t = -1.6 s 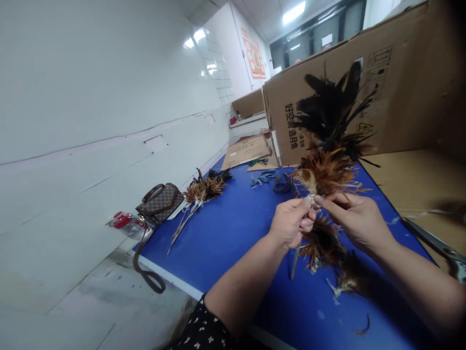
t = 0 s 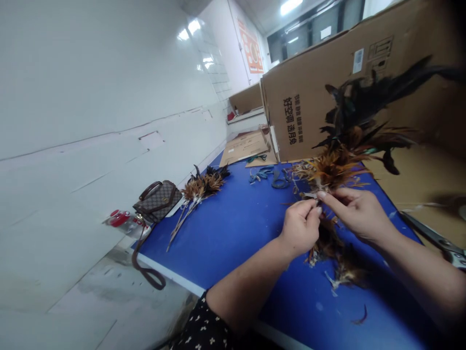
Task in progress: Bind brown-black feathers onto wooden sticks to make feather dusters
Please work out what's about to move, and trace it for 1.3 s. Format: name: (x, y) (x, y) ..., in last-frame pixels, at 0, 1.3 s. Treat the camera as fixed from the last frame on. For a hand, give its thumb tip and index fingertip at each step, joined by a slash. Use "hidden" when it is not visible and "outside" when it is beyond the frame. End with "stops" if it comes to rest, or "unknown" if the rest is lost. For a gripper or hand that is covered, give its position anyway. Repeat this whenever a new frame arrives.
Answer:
left hand: (326, 208)/(324, 214) (334, 212)/(315, 216)

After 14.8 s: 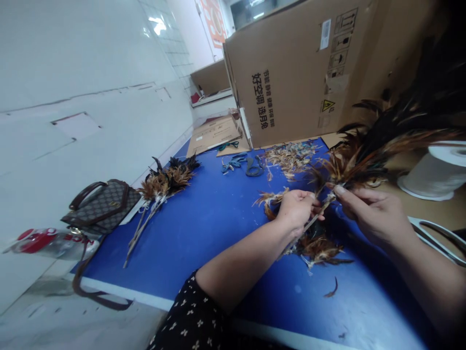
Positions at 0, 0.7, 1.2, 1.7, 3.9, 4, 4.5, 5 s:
brown-black feather duster on a wooden stick: (357, 163) (353, 161) (347, 158) (347, 161) (344, 160) (343, 161) (338, 163) (321, 169)
small brown feather tuft: (270, 198) (270, 198) (270, 198) (270, 198) (277, 198) (277, 197) (297, 198) (299, 206)
left hand: (320, 193)/(317, 198) (341, 188)/(333, 200) (343, 194)/(330, 196) (346, 195)/(328, 197) (269, 195)/(271, 194) (266, 195)/(268, 195) (292, 194)/(304, 201) (305, 199)/(312, 208)

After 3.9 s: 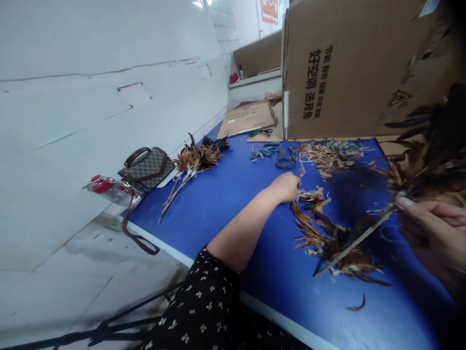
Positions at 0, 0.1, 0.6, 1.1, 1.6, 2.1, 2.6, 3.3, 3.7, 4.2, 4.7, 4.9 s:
brown-black feather duster on a wooden stick: (419, 170) (416, 171) (411, 172) (384, 175) (405, 174) (410, 174) (405, 174) (405, 172) (418, 177) (414, 180) (406, 177) (409, 176)
small brown feather tuft: (309, 196) (309, 196) (346, 201) (354, 210) (372, 188) (377, 189) (372, 188) hidden hidden hidden hidden hidden
small brown feather tuft: hidden hidden hidden hidden hidden hidden hidden hidden hidden (315, 197) (314, 191) (326, 166)
left hand: (298, 192)/(301, 191) (295, 191)/(297, 191) (334, 196)/(347, 207) (354, 205)/(362, 216) (384, 207)/(355, 199) (395, 216)/(367, 211) (384, 212)/(361, 206) (376, 215)/(374, 214) (354, 197)/(352, 196) (302, 188)/(313, 186) (306, 183)/(308, 186) (327, 171)/(320, 174)
right hand: (396, 205)/(406, 217) (393, 205)/(403, 217) (386, 204)/(399, 222) (363, 217)/(372, 227) (377, 211)/(390, 225) (383, 207)/(397, 224) (381, 208)/(393, 223) (380, 211)/(386, 220) (388, 208)/(402, 225) (385, 209)/(394, 223) stops

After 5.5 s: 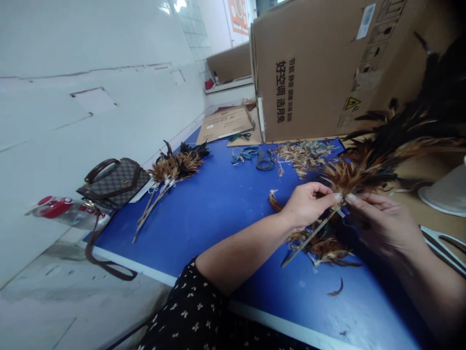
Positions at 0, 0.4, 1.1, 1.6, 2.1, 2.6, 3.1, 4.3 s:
brown-black feather duster on a wooden stick: (363, 169) (363, 169) (366, 171) (362, 172) (356, 172) (353, 169) (344, 170) (354, 173)
left hand: (358, 194)/(333, 197) (355, 192)/(342, 209) (348, 204)/(343, 216) (359, 203)/(345, 213) (345, 200)/(334, 208) (339, 203)/(332, 208) (340, 213)/(329, 209) (345, 204)/(337, 218)

